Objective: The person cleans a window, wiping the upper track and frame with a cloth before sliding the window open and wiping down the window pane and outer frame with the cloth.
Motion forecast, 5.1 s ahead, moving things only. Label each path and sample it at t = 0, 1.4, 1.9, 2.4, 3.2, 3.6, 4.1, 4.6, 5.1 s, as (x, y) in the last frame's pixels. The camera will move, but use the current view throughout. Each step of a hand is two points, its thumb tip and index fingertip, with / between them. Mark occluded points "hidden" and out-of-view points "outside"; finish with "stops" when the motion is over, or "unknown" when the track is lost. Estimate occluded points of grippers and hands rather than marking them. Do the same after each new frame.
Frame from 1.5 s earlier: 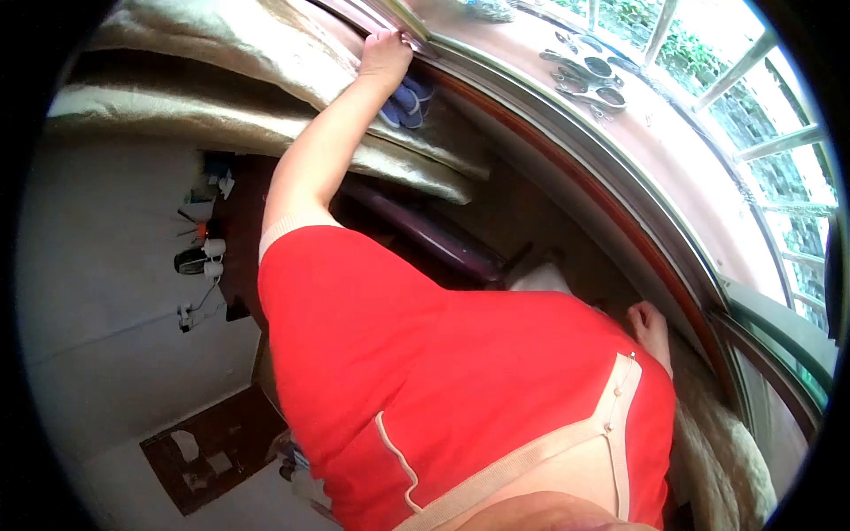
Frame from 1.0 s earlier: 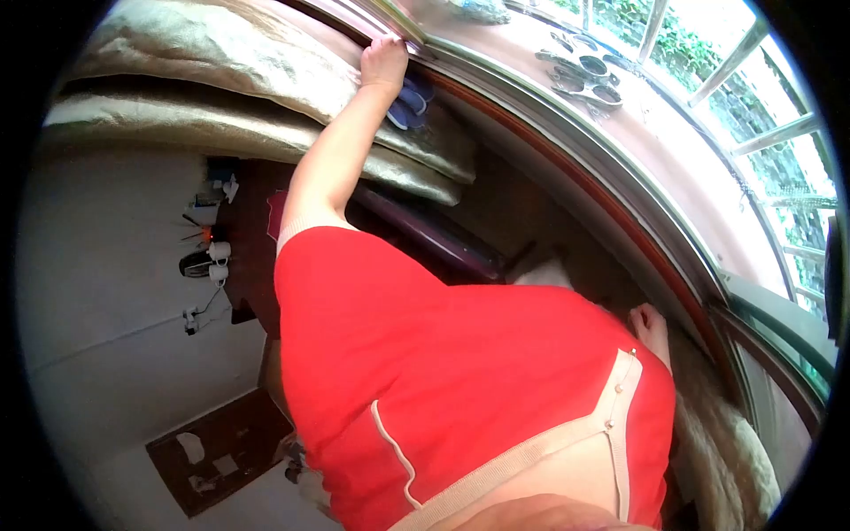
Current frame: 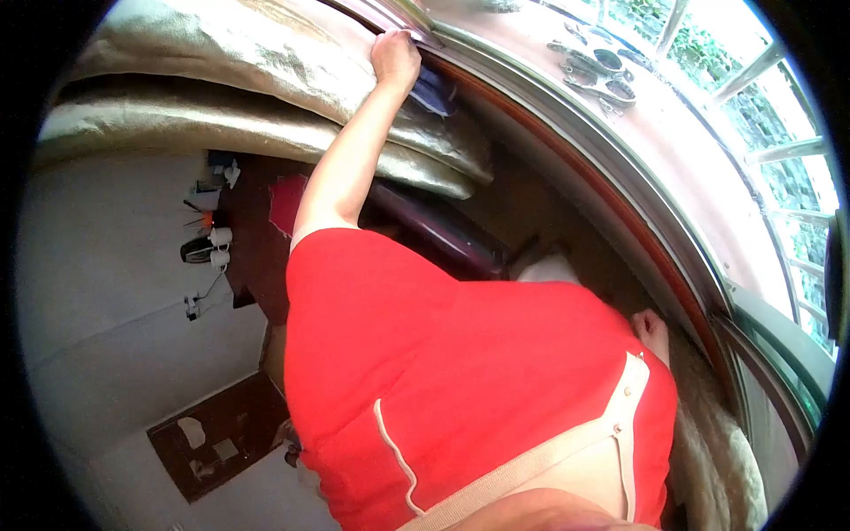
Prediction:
blue cleaning cloth with white trim: (430, 89) (552, 214) (634, 333) (672, 337) (633, 305) (629, 294) (580, 263) (420, 92) (426, 97)
left hand: (410, 38)/(411, 35) (576, 152)/(574, 152) (687, 291)/(686, 292) (701, 308)/(704, 307) (618, 236)/(626, 238) (568, 210)/(572, 224) (517, 196)/(531, 201) (386, 71)/(397, 68) (405, 56)/(408, 44)
right hand: (637, 318)/(638, 322) (652, 338)/(652, 342) (662, 367)/(662, 367) (666, 377)/(663, 378) (679, 336)/(678, 328) (690, 290)/(680, 277) (658, 279)/(656, 282) (658, 289)/(656, 274) (695, 267)/(694, 255)

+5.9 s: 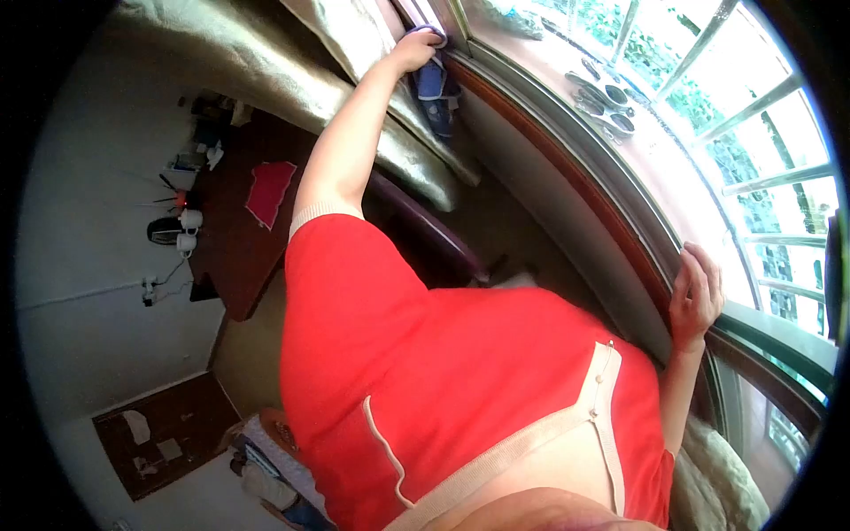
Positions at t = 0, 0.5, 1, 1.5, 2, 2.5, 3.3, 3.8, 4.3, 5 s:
blue cleaning cloth with white trim: (433, 82) (440, 96) (438, 85) (435, 75) (436, 82) (454, 95) (475, 82) (598, 218) (649, 287) (690, 311)
left hand: (435, 52)/(442, 41) (441, 54)/(443, 45) (442, 50)/(446, 39) (395, 36)/(403, 33) (442, 44)/(444, 39) (463, 57)/(465, 54) (528, 102)/(513, 67) (654, 257)/(670, 231) (690, 332)/(709, 320) (713, 306)/(720, 302)
right hand: (688, 262)/(688, 252) (692, 259)/(690, 248) (689, 263)/(687, 252) (689, 259)/(687, 249) (689, 257)/(685, 247) (691, 259)/(687, 249) (690, 264)/(688, 255) (706, 306)/(707, 304) (714, 379)/(714, 378) (657, 332)/(668, 315)

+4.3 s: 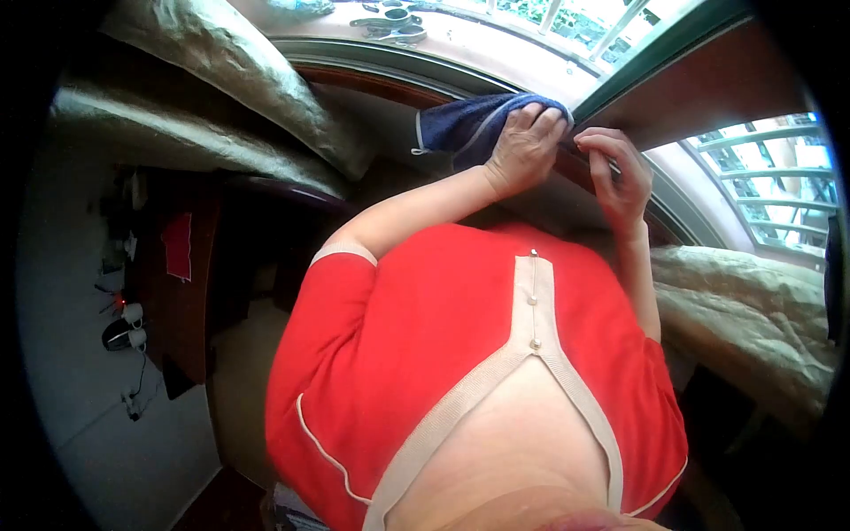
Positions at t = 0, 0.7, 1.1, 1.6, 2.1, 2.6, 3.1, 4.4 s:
blue cleaning cloth with white trim: (478, 126) (494, 96) (407, 2) (254, 145) (292, 152) (340, 196) (339, 197) outside
left hand: (556, 145)/(563, 119) (454, 47)/(462, 41) (369, 12)/outside (277, 84)/(256, 71) (259, 123)/(229, 98) (274, 212)/(283, 186) (290, 236)/(289, 228) outside
right hand: (594, 150)/(586, 143) (510, 157)/(508, 134) (586, 39)/(561, 23) (338, 94)/(326, 71) (350, 81)/(333, 84) (377, 100)/(369, 95) (397, 134)/(393, 124) unknown

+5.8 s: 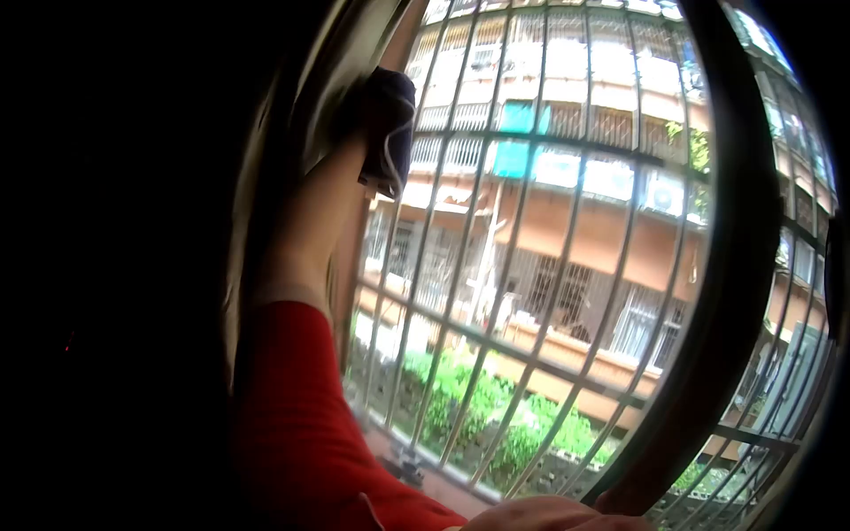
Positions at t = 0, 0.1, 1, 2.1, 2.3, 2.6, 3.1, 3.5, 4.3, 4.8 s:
blue cleaning cloth with white trim: (386, 126) (411, 96) (648, 286) (428, 245) (556, 408) (457, 505) (319, 343) (317, 435) outside (352, 466)
left hand: (406, 73)/(405, 68) (453, 57)/(452, 54) (701, 236)/(712, 203) (482, 195)/(475, 162) (583, 336)/(595, 287) (463, 515)/(476, 486) (329, 307)/(322, 283) (327, 419)/(319, 401) outside (350, 447)/(344, 436)
right hand: (577, 516)/(610, 495) (572, 518)/(609, 498) (590, 527)/(600, 505) (551, 525)/(565, 507) (554, 525)/(567, 506) (557, 522)/(572, 504) (544, 504)/(544, 490) (538, 501)/(534, 493) (555, 530)/(565, 503) (555, 511)/(562, 500)

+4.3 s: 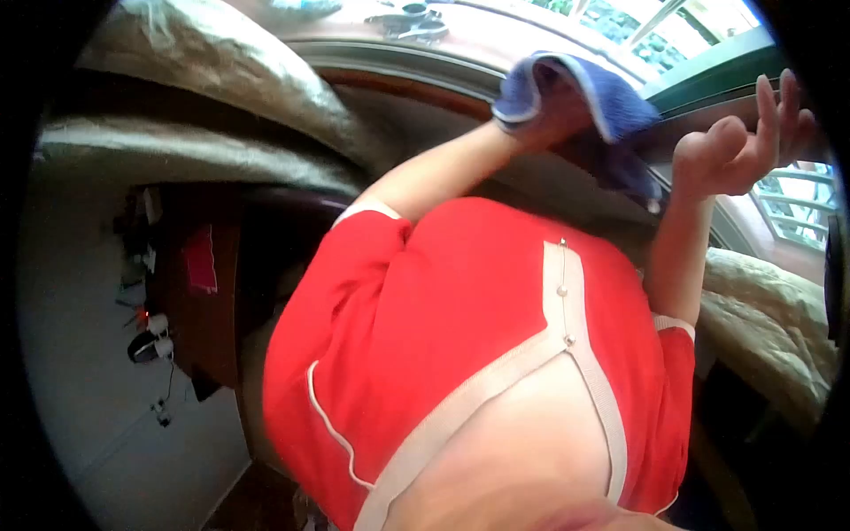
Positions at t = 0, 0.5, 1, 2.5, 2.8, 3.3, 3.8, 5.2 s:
blue cleaning cloth with white trim: (595, 109) (345, 55) (454, 85) (312, 73) (321, 75) (333, 79) (327, 92) (504, 137)
left hand: (599, 110)/(611, 87) (326, 36)/(310, 32) (439, 70)/(421, 53) (302, 67)/(294, 64) (319, 64)/(312, 61) (327, 73)/(316, 58) (323, 66)/(307, 60) (575, 142)/(564, 140)
right hand: (752, 133)/(758, 75) (724, 75)/(736, 59) (718, 73)/(706, 51) (723, 96)/(719, 80) (728, 95)/(719, 77) (713, 74)/(708, 60) (721, 90)/(710, 68) (752, 275)/(757, 225)

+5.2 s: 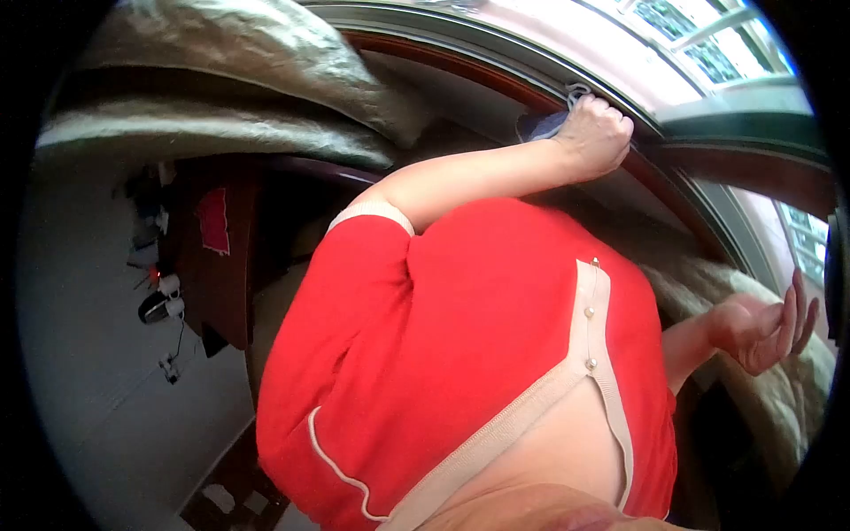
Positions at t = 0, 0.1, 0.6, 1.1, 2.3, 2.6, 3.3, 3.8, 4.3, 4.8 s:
blue cleaning cloth with white trim: (549, 123) (566, 137) (585, 146) (560, 148) (598, 179) (598, 204) (616, 190) (603, 119) (563, 108) (625, 135)
left hand: (623, 141)/(612, 137) (638, 154)/(628, 149) (570, 96)/(599, 97) (538, 104)/(566, 105) (590, 139)/(588, 131) (613, 157)/(607, 157) (606, 197)/(615, 180) (620, 138)/(638, 136) (626, 143)/(640, 138) (614, 141)/(637, 135)
right hand: (775, 336)/(791, 285) (775, 338)/(788, 298) (746, 292)/(752, 279) (582, 193)/(583, 186) (633, 189)/(634, 189) (620, 191)/(624, 185) (657, 200)/(653, 191) (650, 159)/(646, 153) (637, 175)/(650, 154) (635, 171)/(644, 150)

